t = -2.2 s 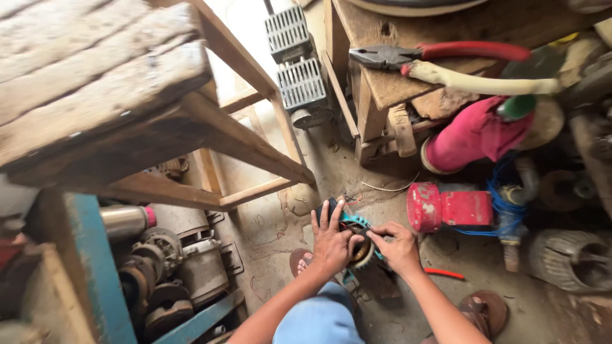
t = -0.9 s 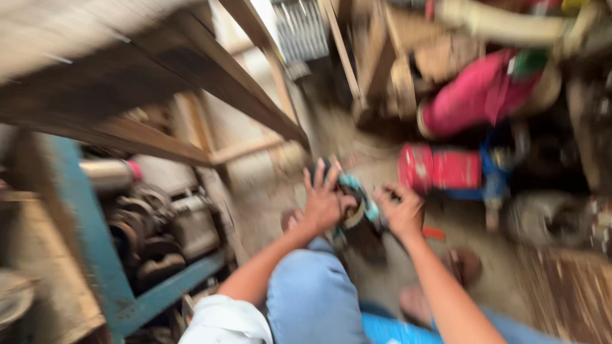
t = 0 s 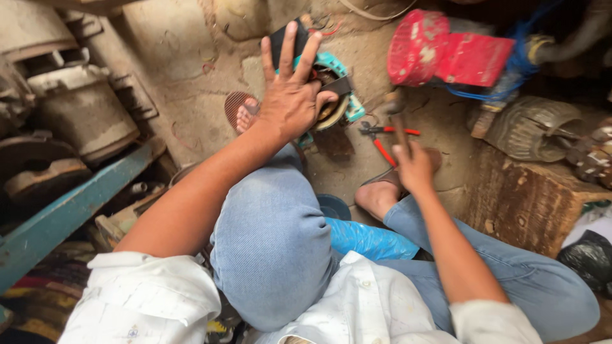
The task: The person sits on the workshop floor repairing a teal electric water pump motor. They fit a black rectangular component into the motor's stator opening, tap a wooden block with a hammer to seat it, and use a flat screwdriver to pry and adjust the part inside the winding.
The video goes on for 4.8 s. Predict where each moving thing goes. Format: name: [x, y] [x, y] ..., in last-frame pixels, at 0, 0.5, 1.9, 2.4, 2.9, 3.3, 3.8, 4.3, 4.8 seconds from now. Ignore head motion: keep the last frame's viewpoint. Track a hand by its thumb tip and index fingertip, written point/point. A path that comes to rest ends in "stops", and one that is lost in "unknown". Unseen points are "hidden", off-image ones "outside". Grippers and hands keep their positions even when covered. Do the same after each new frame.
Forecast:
teal pump motor housing: [323, 91] [328, 94] [324, 99] [324, 104] [326, 114] [324, 116] [327, 117] [321, 117] [322, 121]
flat dark metal chisel blade: [337, 88] [342, 89] [337, 99] [336, 98] [337, 97] [335, 103] [330, 100] [324, 97] [334, 108]
ball-peen hammer with wooden handle: [399, 129] [457, 85] [425, 137] [388, 125] [387, 129] [384, 132] [386, 127] [389, 122] [381, 142]
left hand: [338, 100]/[311, 91] [338, 99]/[314, 92] [334, 106]/[314, 91] [332, 106]/[312, 99] [332, 103]/[313, 99] [326, 101]/[315, 98] [321, 104]/[317, 105] [326, 105]/[308, 105] [325, 104]/[316, 103]
right hand: [395, 141]/[398, 139] [446, 106]/[432, 106] [410, 154]/[406, 151] [381, 146]/[380, 144] [380, 149]/[379, 153] [385, 150]/[382, 151] [418, 161]/[420, 160] [378, 142]/[377, 140] [377, 164]/[380, 168]

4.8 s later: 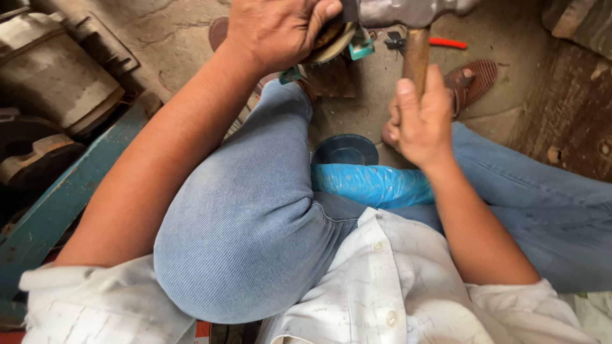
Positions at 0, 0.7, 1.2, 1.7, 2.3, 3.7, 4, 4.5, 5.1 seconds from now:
teal pump motor housing: [333, 33] [325, 32] [328, 3] [334, 3] [342, 18] [339, 29] [341, 8] [344, 24] [345, 21]
flat dark metal chisel blade: [348, 10] [343, 10] outside outside outside [351, 2] stops
ball-peen hammer with wooden handle: [416, 53] [446, 45] [414, 0] outside [450, 9] [566, 104] outside [592, 106] [444, 29]
left hand: [335, 4]/[323, 6] [335, 6]/[313, 16] outside/[311, 0] outside outside/[321, 0] [341, 2]/[322, 8] [337, 5]/[314, 9] outside [336, 2]/[321, 4]
right hand: [411, 85]/[415, 89] [428, 69]/[429, 64] [341, 28]/outside [432, 36]/[427, 43] [438, 47]/[439, 51] [560, 68]/[534, 76] [534, 53]/[520, 67] [608, 36]/[581, 52] [441, 80]/[440, 89]

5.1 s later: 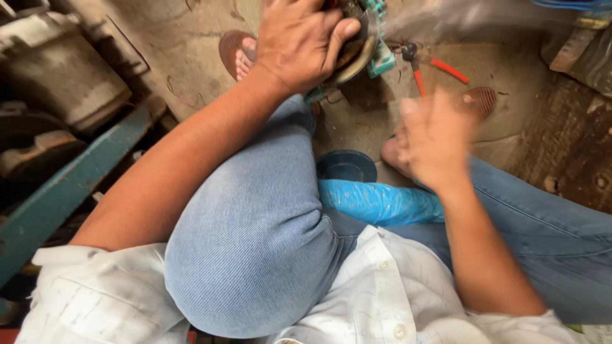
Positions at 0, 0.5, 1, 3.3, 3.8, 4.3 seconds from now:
teal pump motor housing: [354, 43] [357, 46] [363, 55] hidden hidden [341, 38]
flat dark metal chisel blade: [360, 27] [366, 33] hidden [375, 31] [383, 47] outside
ball-peen hammer with wooden handle: [449, 57] [480, 69] hidden [414, 25] stops
left hand: [347, 25]/[332, 26] [355, 34]/[336, 37] [358, 34]/[350, 35] unknown
right hand: [445, 105]/[443, 114] [446, 115]/[442, 120] [500, 106]/[488, 104] [403, 35]/[404, 4] [440, 38]/[441, 22] [469, 34]/[467, 28]

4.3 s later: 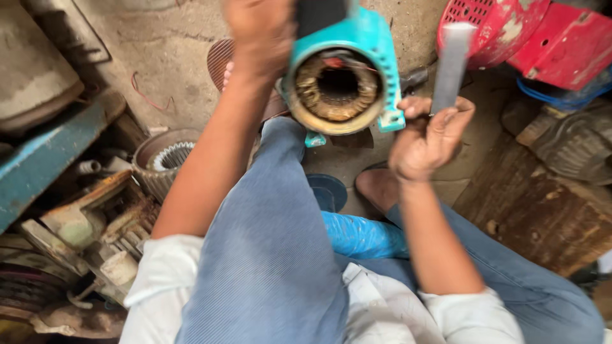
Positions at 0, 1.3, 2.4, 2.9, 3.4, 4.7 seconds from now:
teal pump motor housing: [340, 76] [337, 93] [342, 76] [345, 73] [356, 65] [379, 61]
flat dark metal chisel blade: [450, 69] [410, 150] [380, 93] [377, 74] [372, 72] [402, 55]
ball-peen hammer with wooden handle: [413, 86] [413, 86] [413, 86] [413, 86] hidden [498, 116]
left hand: outside/[295, 7] [285, 5]/[275, 45] outside/[284, 16] outside/[291, 2] [365, 94]/[339, 72] [396, 69]/[368, 67]
right hand: [459, 105]/[455, 96] [445, 156]/[462, 147] [370, 96]/[404, 94] [366, 84]/[394, 74] [391, 75]/[399, 67] [510, 164]/[492, 162]

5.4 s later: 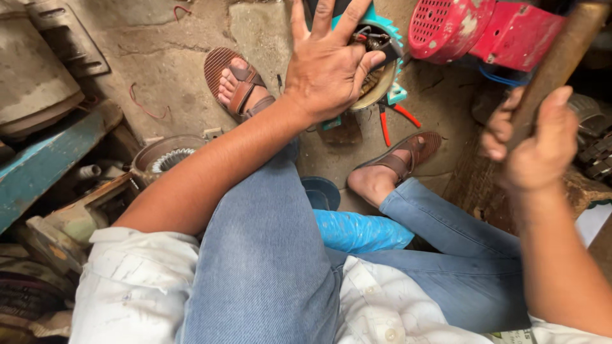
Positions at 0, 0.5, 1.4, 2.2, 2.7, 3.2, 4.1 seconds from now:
teal pump motor housing: [368, 62] [365, 66] [369, 69] [367, 74] [362, 79] [364, 78] [368, 71]
flat dark metal chisel blade: [386, 54] [382, 61] [383, 64] [376, 71] [371, 80] [376, 75] [377, 74]
ball-peen hammer with wooden handle: [557, 67] [460, 82] [553, 99] [490, 85] [479, 96] [533, 117] [461, 133]
left hand: [377, 58]/[353, 62] [376, 59]/[352, 64] [374, 63]/[355, 64] [373, 67]/[352, 68] [369, 73]/[349, 71] [367, 75]/[345, 75] [369, 80]/[358, 69]
right hand: [536, 98]/[494, 120] [503, 111]/[475, 130] [534, 114]/[492, 132] [497, 132]/[464, 149] [493, 139]/[466, 154] [502, 141]/[453, 154] [454, 155]/[436, 163]

